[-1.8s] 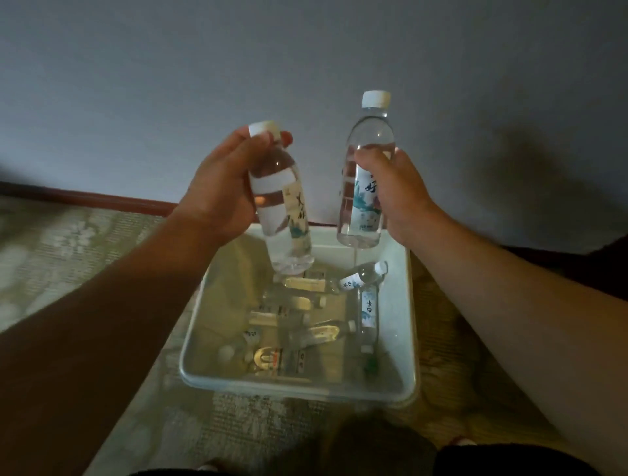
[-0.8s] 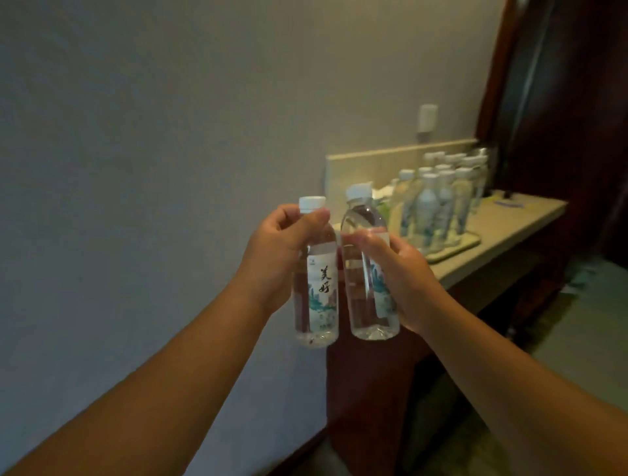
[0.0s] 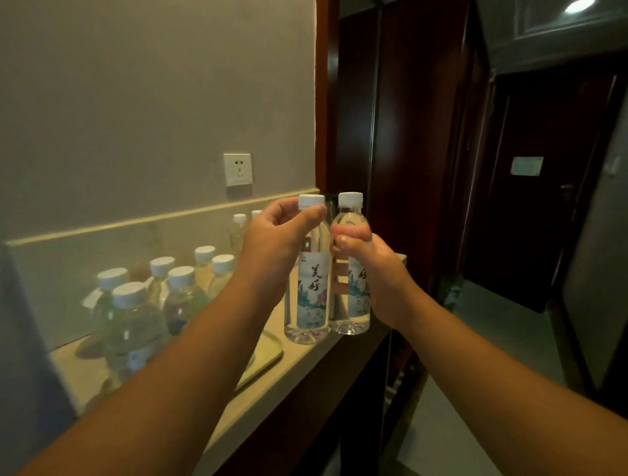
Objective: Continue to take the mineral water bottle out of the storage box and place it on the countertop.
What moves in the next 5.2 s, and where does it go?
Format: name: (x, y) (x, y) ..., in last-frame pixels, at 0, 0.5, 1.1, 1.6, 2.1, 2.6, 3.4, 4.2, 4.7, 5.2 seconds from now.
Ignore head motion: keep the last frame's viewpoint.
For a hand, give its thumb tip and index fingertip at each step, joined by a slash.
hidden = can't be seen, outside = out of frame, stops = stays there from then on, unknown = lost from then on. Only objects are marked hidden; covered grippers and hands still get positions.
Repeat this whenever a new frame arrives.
clear water bottle with white cap and teal-pink label: (308, 273) (316, 244) (297, 268) (301, 269) (293, 251) stops
clear water bottle with white cap and teal-pink label: (350, 267) (339, 239) (312, 265) (319, 259) (317, 249) stops
left hand: (322, 207)/(314, 204) (316, 199)/(305, 194) (294, 233)/(283, 227) (296, 237)/(285, 229) (288, 215)/(285, 204) (201, 164)/(211, 147) unknown
right hand: (336, 241)/(336, 236) (335, 211)/(330, 212) (318, 240)/(311, 238) (332, 239)/(322, 234) (342, 215)/(337, 208) (225, 159)/(225, 173) unknown

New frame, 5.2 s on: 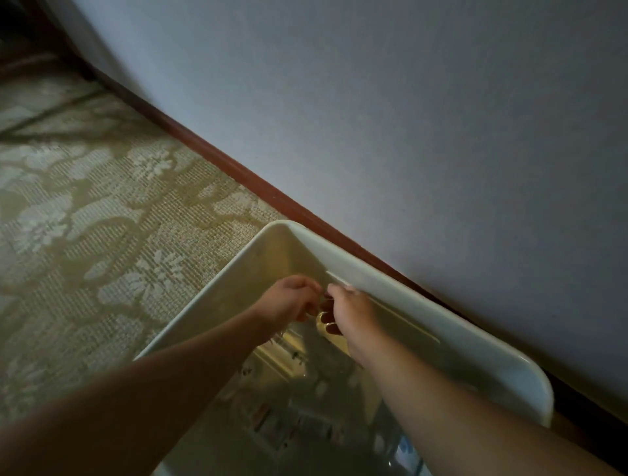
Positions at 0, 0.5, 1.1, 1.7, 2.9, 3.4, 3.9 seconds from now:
clear water bottle with white cap and calligraphy label: (290, 353) (297, 348) (284, 359) (278, 305) hidden hidden hidden
clear water bottle with white cap and calligraphy label: (317, 399) (308, 373) (308, 357) (277, 371) hidden hidden hidden
left hand: (315, 297)/(323, 295) (278, 373)/(286, 319) (263, 356)/(267, 334) (284, 307)/(280, 299) unknown
right hand: (331, 286)/(323, 292) (321, 368)/(326, 337) (304, 360)/(324, 347) (305, 379)/(300, 356) unknown

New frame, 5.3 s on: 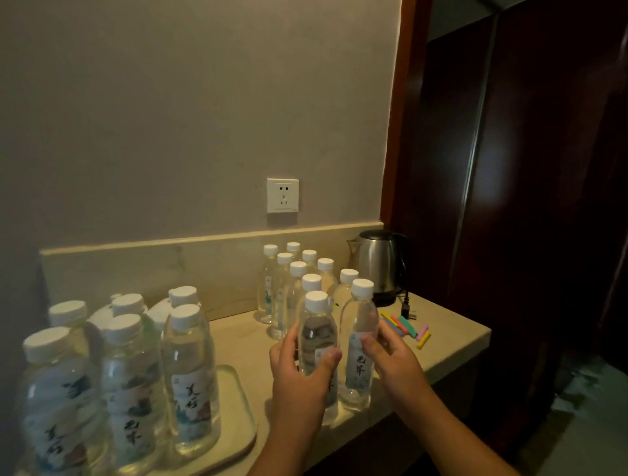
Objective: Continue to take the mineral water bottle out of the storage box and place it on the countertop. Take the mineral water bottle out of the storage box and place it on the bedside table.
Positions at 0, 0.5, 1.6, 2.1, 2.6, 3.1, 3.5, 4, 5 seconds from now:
clear water bottle with white cap and calligraphy label: (318, 358) (335, 351) (342, 341) (340, 341) (338, 337) (342, 343) (342, 343) hidden hidden
clear water bottle with white cap and calligraphy label: (358, 345) (363, 339) (359, 331) (359, 332) (350, 330) (354, 331) (354, 331) hidden hidden
left hand: (336, 349)/(306, 319) (356, 342)/(299, 311) (360, 331)/(304, 308) (371, 346)/(306, 311) (363, 350)/(317, 311) (304, 343)/(291, 325) outside unknown
right hand: (360, 332)/(358, 311) (373, 329)/(363, 309) (367, 323)/(354, 304) (360, 348)/(356, 308) (348, 359)/(349, 311) (363, 330)/(365, 318) outside unknown

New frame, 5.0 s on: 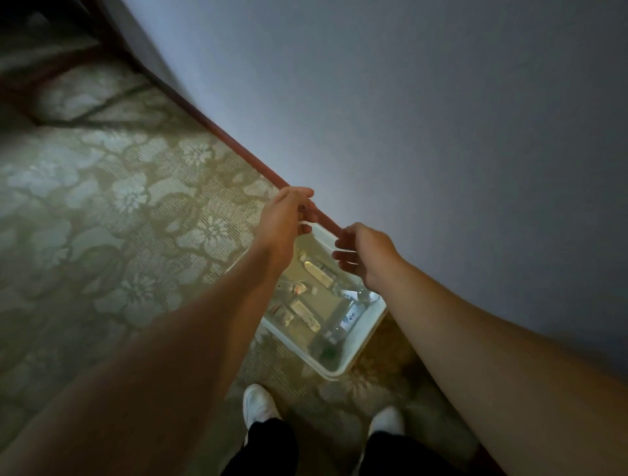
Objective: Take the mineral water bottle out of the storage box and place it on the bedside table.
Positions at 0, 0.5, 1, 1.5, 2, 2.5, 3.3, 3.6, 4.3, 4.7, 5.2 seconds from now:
clear water bottle with white cap and black lettering: (292, 289) (292, 289) (301, 274) (315, 243) outside hidden hidden hidden hidden hidden hidden
clear water bottle with white cap and black lettering: (304, 314) (304, 314) (315, 294) (331, 268) (410, 136) hidden hidden hidden hidden hidden hidden
left hand: (301, 204)/(312, 196) (295, 277)/(300, 275) (293, 286)/(298, 274) (311, 259)/(314, 261) (361, 131)/(371, 132) unknown
right hand: (348, 235)/(338, 238) (319, 305)/(313, 314) (313, 296)/(317, 295) (340, 256)/(328, 261) (423, 116)/(395, 141) unknown

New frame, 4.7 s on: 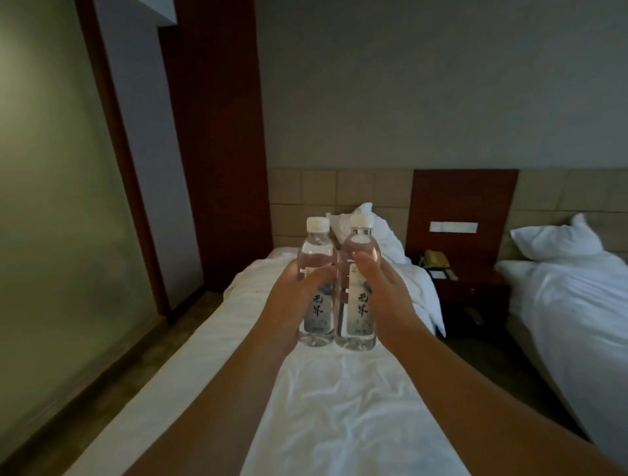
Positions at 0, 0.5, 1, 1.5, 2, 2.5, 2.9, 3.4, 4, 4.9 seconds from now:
clear water bottle with white cap and black lettering: (317, 283) (464, 246) (539, 228) (531, 205) (516, 200) (499, 204) (480, 221) (468, 245) (462, 253) (470, 239)
clear water bottle with white cap and black lettering: (358, 283) (496, 243) (571, 225) (551, 204) (532, 199) (510, 203) (490, 220) (476, 245) (471, 251) (476, 239)
left hand: (337, 267)/(332, 256) (476, 233)/(457, 227) (547, 217)/(527, 213) (541, 198)/(527, 195) (523, 196)/(512, 194) (504, 203)/(497, 200) (485, 221)/(480, 216) (472, 246)/(468, 240) (467, 253)/(459, 249) (462, 232)/(466, 234)
right hand: (356, 256)/(341, 251) (490, 223)/(473, 221) (563, 210)/(550, 209) (546, 194)/(540, 191) (529, 194)/(525, 191) (509, 200)/(505, 197) (489, 220)/(488, 214) (476, 245)/(475, 241) (471, 251)/(469, 247) (478, 234)/(478, 234)

